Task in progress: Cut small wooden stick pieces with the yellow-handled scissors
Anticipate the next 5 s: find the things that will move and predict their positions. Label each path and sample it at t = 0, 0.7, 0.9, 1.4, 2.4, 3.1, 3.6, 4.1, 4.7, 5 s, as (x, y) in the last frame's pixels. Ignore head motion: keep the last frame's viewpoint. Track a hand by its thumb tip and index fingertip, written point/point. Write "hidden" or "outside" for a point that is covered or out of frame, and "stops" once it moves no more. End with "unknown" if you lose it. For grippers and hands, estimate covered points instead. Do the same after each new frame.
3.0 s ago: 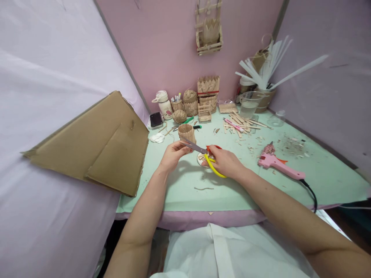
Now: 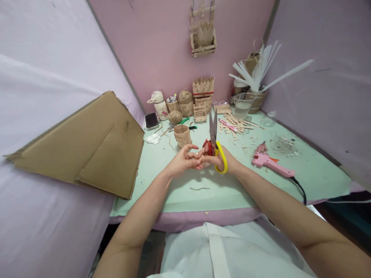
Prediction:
yellow and red handled scissors: (215, 144) (216, 141) (214, 141) (215, 142) (214, 141) (202, 154) (202, 155) (201, 155) (204, 159) (207, 162)
small wooden stick piece: (199, 158) (200, 158) (200, 159) (204, 162) (194, 154) (188, 147) (188, 147) (188, 148) (191, 155) (194, 157)
left hand: (201, 162)/(198, 149) (202, 161)/(196, 149) (202, 160)/(197, 150) (203, 164)/(204, 166) (197, 153)/(195, 154) (189, 148)/(189, 147) (189, 148)/(189, 149) (190, 149)/(190, 149) (196, 154)/(194, 158) (198, 156)/(197, 159)
right hand: (201, 160)/(206, 154) (203, 153)/(209, 153) (202, 157)/(208, 153) (203, 156)/(208, 153) (203, 150)/(212, 149) (198, 163)/(205, 159) (197, 165)/(205, 163) (195, 162)/(204, 167) (198, 166)/(213, 174) (202, 168)/(214, 176)

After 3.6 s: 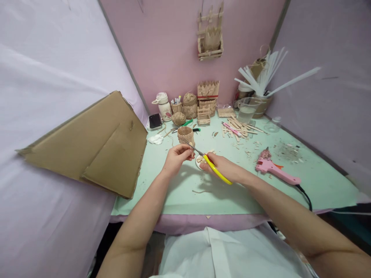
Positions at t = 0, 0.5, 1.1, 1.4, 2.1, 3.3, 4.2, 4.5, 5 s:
yellow and red handled scissors: (206, 158) (205, 158) (207, 162) (211, 165) (213, 167) (234, 139) (232, 163) (268, 157) (282, 144)
small wooden stick piece: (192, 149) (192, 150) (194, 157) (198, 159) (202, 162) (197, 161) (200, 162) (200, 161) (198, 157)
pink hot glue gun: (274, 169) (274, 169) (274, 169) (274, 169) (274, 169) (274, 169) (274, 169) (275, 165) (278, 148)
left hand: (193, 151)/(193, 151) (194, 151)/(194, 151) (199, 157)/(197, 160) (201, 158)/(200, 161) (203, 162)/(203, 164) (201, 163)/(198, 162) (205, 162)/(201, 163) (203, 161)/(200, 161) (201, 157)/(198, 158)
right hand: (200, 167)/(208, 166) (199, 165)/(207, 170) (201, 169)/(216, 177) (205, 170)/(217, 179) (205, 176)/(219, 181) (220, 146)/(231, 151) (220, 172)/(228, 177) (267, 169)/(275, 166) (283, 148)/(287, 145)

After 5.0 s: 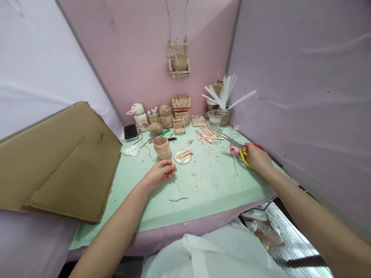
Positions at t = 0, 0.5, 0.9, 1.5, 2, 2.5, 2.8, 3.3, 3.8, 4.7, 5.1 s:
yellow and red handled scissors: (242, 148) (210, 141) (182, 164) (182, 165) (182, 165) (182, 166) (182, 166) (183, 167) (182, 170) (185, 161) (183, 158)
small wooden stick piece: (174, 166) (172, 166) (167, 161) (167, 161) (168, 161) (168, 162) (167, 162) (168, 164) (166, 167) (167, 163) (164, 161)
left hand: (176, 166)/(174, 167) (175, 165)/(172, 165) (168, 161)/(167, 160) (168, 163)/(169, 160) (169, 163)/(170, 161) (169, 162)/(171, 162) (168, 163)/(170, 163) (170, 166)/(171, 165) (167, 170)/(170, 167) (167, 167)/(168, 165) (166, 164)/(165, 162)
right hand: (242, 151)/(245, 149) (202, 147)/(207, 149) (178, 172)/(183, 166) (179, 173)/(184, 166) (179, 173)/(184, 167) (177, 173)/(184, 168) (177, 173)/(183, 167) (178, 175)/(184, 169) (179, 178)/(183, 170) (185, 169)/(186, 164) (188, 165)/(186, 159)

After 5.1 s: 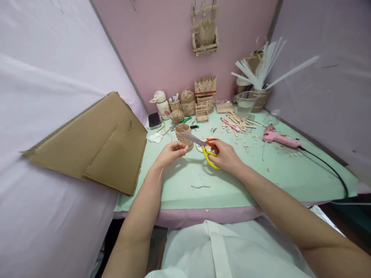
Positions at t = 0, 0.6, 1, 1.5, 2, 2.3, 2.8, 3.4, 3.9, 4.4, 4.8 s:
yellow and red handled scissors: (205, 145) (203, 152) (203, 152) (203, 152) (204, 154) (205, 152) (214, 144) (216, 139) (205, 150) (203, 152) (203, 152)
small wooden stick piece: (186, 148) (184, 148) (184, 148) (185, 148) (186, 150) (188, 148) (198, 151) (204, 157) (192, 147) stops
left hand: (188, 151)/(187, 149) (186, 150)/(187, 147) (185, 151)/(187, 147) (185, 151)/(187, 147) (186, 152)/(188, 149) (187, 150)/(188, 147) (196, 153)/(197, 152) (205, 159)/(204, 160) (195, 149)/(193, 148) (192, 147)/(192, 146) (192, 148)/(192, 146)
right hand: (210, 154)/(208, 146) (201, 160)/(205, 153) (201, 160)/(206, 153) (200, 160)/(206, 153) (201, 163)/(206, 155) (202, 158)/(209, 155) (203, 155)/(207, 149) (205, 151)/(212, 148) (201, 159)/(207, 154) (200, 162)/(205, 153) (201, 160)/(206, 156)

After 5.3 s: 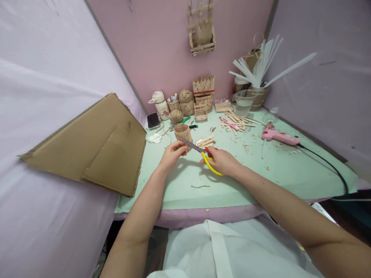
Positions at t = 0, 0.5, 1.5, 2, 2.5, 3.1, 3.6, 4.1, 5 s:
right hand: (201, 159)/(207, 156) (201, 161)/(206, 155) (202, 158)/(209, 156) (202, 161)/(207, 155) (202, 162)/(207, 156) (202, 161)/(208, 157) (205, 156)/(209, 155) (204, 156)/(209, 153) (209, 155)/(210, 149)

